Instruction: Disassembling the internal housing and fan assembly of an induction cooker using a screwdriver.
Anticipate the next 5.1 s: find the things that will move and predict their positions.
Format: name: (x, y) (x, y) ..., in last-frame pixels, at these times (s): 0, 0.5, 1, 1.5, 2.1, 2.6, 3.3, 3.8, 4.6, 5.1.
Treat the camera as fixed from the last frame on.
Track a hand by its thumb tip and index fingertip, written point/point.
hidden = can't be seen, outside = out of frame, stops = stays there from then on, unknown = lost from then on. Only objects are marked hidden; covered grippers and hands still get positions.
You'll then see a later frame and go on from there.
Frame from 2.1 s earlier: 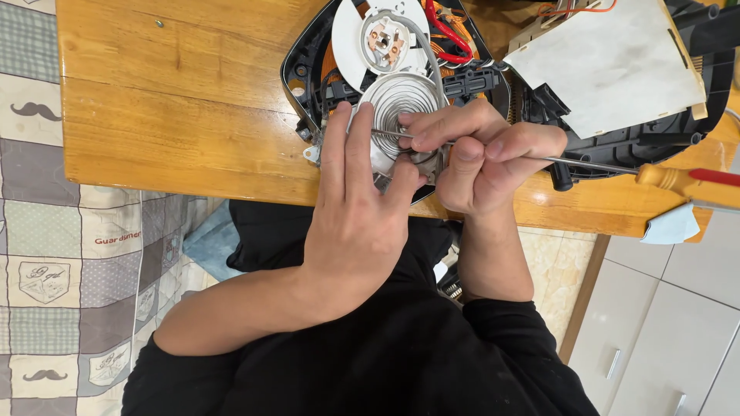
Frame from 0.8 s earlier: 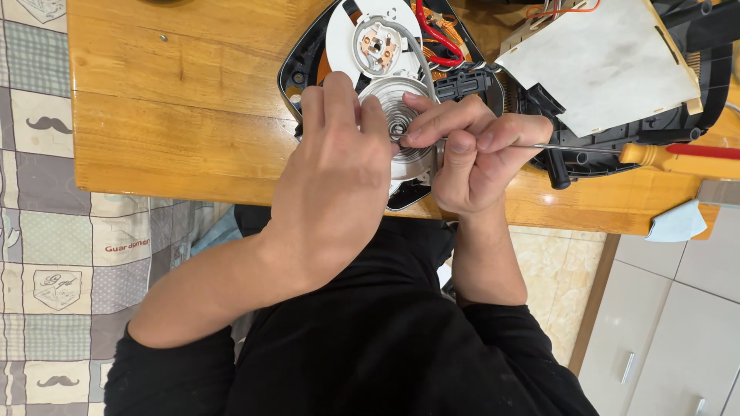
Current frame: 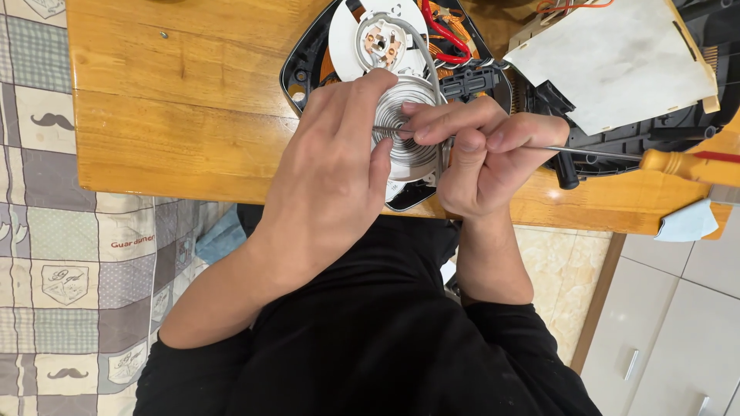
screwdriver with orange and red handle: (604, 154) (590, 167) (585, 164) (596, 207) (519, 261) (483, 215) (482, 224) (542, 217) (599, 244) outside
white round housing with spiral spring: (401, 125) (407, 122) (407, 124) (408, 123) (402, 124) (407, 126) (413, 130) (448, 129) (453, 102) outside
gray power cord: (431, 67) (431, 67) (431, 67) (431, 67) (443, 128) (467, 105) (457, 84) (451, 165) stops
left hand: (384, 143)/(393, 83) (382, 141)/(396, 84) (373, 147)/(393, 98) (372, 145)/(388, 112) (380, 142)/(390, 106) (374, 141)/(390, 119) (391, 142)/(389, 140) (416, 144)/(423, 135) (419, 106)/(441, 41) (309, 19)/outside
right hand: (475, 133)/(499, 138) (452, 134)/(474, 139) (434, 128)/(454, 144) (459, 153)/(484, 155) (482, 181)/(464, 154) (481, 143)/(462, 153) (454, 123)/(454, 135) (491, 112)/(484, 142) (622, 161)/(539, 142) (723, 146)/(700, 198)

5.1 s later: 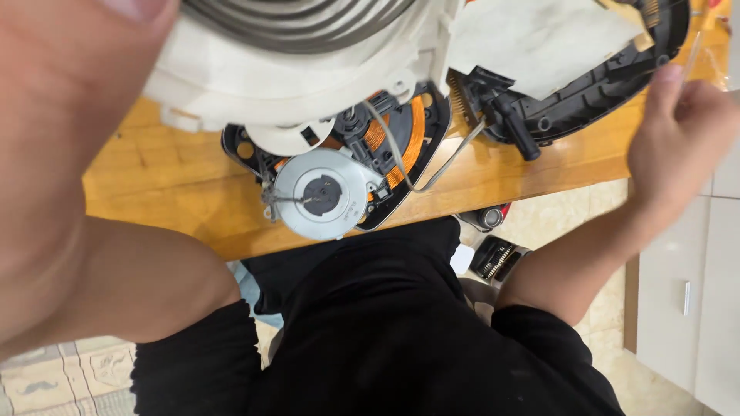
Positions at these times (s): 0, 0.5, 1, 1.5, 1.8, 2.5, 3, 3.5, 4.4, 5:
screwdriver with orange and red handle: (696, 46) (577, 96) hidden hidden hidden hidden hidden hidden hidden hidden
white round housing with spiral spring: (301, 29) outside outside outside outside outside outside outside outside outside
left hand: (194, 105)/(123, 52) (258, 11)/outside outside outside outside outside outside outside outside outside
right hand: (680, 67)/(673, 126) outside outside outside outside outside outside outside outside outside

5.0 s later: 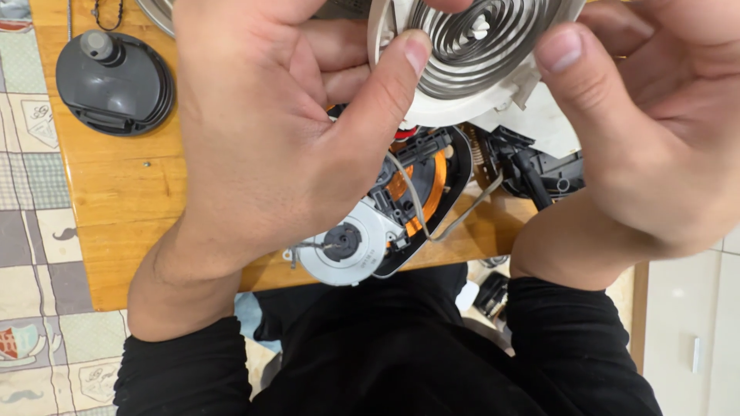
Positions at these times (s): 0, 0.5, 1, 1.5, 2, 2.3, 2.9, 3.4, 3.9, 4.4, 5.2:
white round housing with spiral spring: (478, 32) (481, 41) (464, 41) (457, 51) (452, 55) (450, 56) (485, 23) (500, 27) (496, 19) (470, 25) (458, 22)
left hand: (424, 34)/outside (428, 33)/outside (418, 32)/outside (424, 46)/outside (426, 54)/outside (427, 56)/outside (440, 22)/outside (439, 15)/outside (463, 39)/outside (453, 40)/outside (434, 30)/(399, 40)
right hand: (543, 42)/outside (538, 11)/outside (520, 14)/outside (497, 21)/(555, 90) (496, 25)/(565, 5) (496, 19)/(566, 6) outside outside outside (582, 4)/outside unknown

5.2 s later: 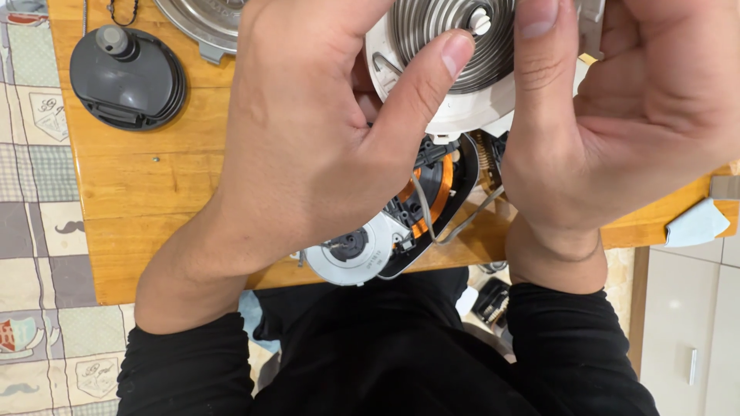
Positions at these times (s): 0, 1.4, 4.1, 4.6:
white round housing with spiral spring: (479, 29) (510, 32) (263, 56) (248, 87)
white reel disc with copper contacts: hidden hidden (303, 185) (271, 90)
left hand: (456, 36)/(419, 45) (476, 59)/outside (227, 31)/(242, 45) (273, 79)/(266, 21)

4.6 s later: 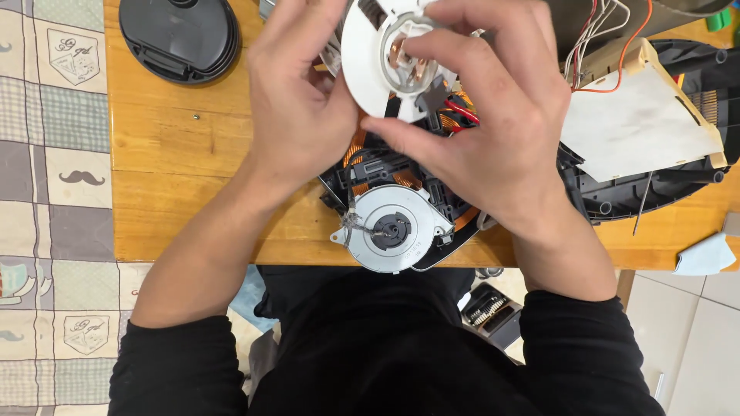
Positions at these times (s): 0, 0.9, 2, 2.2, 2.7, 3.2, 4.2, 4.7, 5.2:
white round housing with spiral spring: (332, 52) (350, 70) (344, 37) (339, 35) (356, 41) (361, 44) (395, 87) (385, 78) (388, 67)
white reel disc with copper contacts: (405, 54) (413, 59) (411, 37) (407, 31) (410, 24) (414, 24) (412, 39) (408, 54) (392, 68)
gray power cord: (486, 222) (486, 222) (486, 222) (486, 222) (486, 222) (486, 222) (498, 75) (491, 80) (458, 60)
left hand: (355, 47)/outside (361, 63)/outside (394, 57)/outside (385, 49)/outside (390, 53)/outside (394, 59)/outside (380, 67)/outside (400, 79)/outside (397, 64)/(345, 3)
right hand: (353, 104)/(417, 42) (370, 127)/(422, 50) (361, 105)/(416, 27) (366, 95)/(413, 16) (381, 87)/(421, 23) (383, 77)/(416, 21) (462, 24)/(454, 32) (454, 44)/(448, 21) (438, 60)/(446, 31)

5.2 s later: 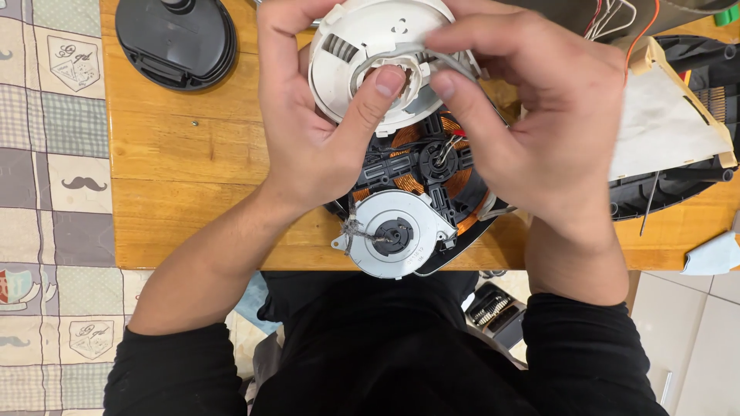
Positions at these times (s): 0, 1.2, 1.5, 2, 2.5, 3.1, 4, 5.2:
white round housing with spiral spring: (384, 75) (386, 75) (378, 69) (377, 71) (391, 89) (391, 84) (398, 86) (392, 84)
white reel disc with copper contacts: (388, 76) (382, 66) (373, 59) (371, 58) (390, 77) (387, 72) (396, 78) (388, 71)
gray power cord: (456, 66) (473, 77) (468, 55) (473, 57) (460, 51) (455, 48) (451, 47) (446, 42)
left hand: (393, 72)/(339, 11) (374, 51)/(336, 6) (365, 42)/outside (364, 39)/(326, 4) (387, 59)/(350, 1) (387, 52)/(369, 57) (398, 65)/(363, 12) (385, 52)/outside
right hand: (435, 66)/(443, 37) (447, 87)/(484, 37) (447, 57)/(495, 44) (439, 63)/(481, 37) (452, 57)/(481, 50) (446, 51)/(484, 37) (443, 56)/(465, 74) (442, 51)/(477, 63)

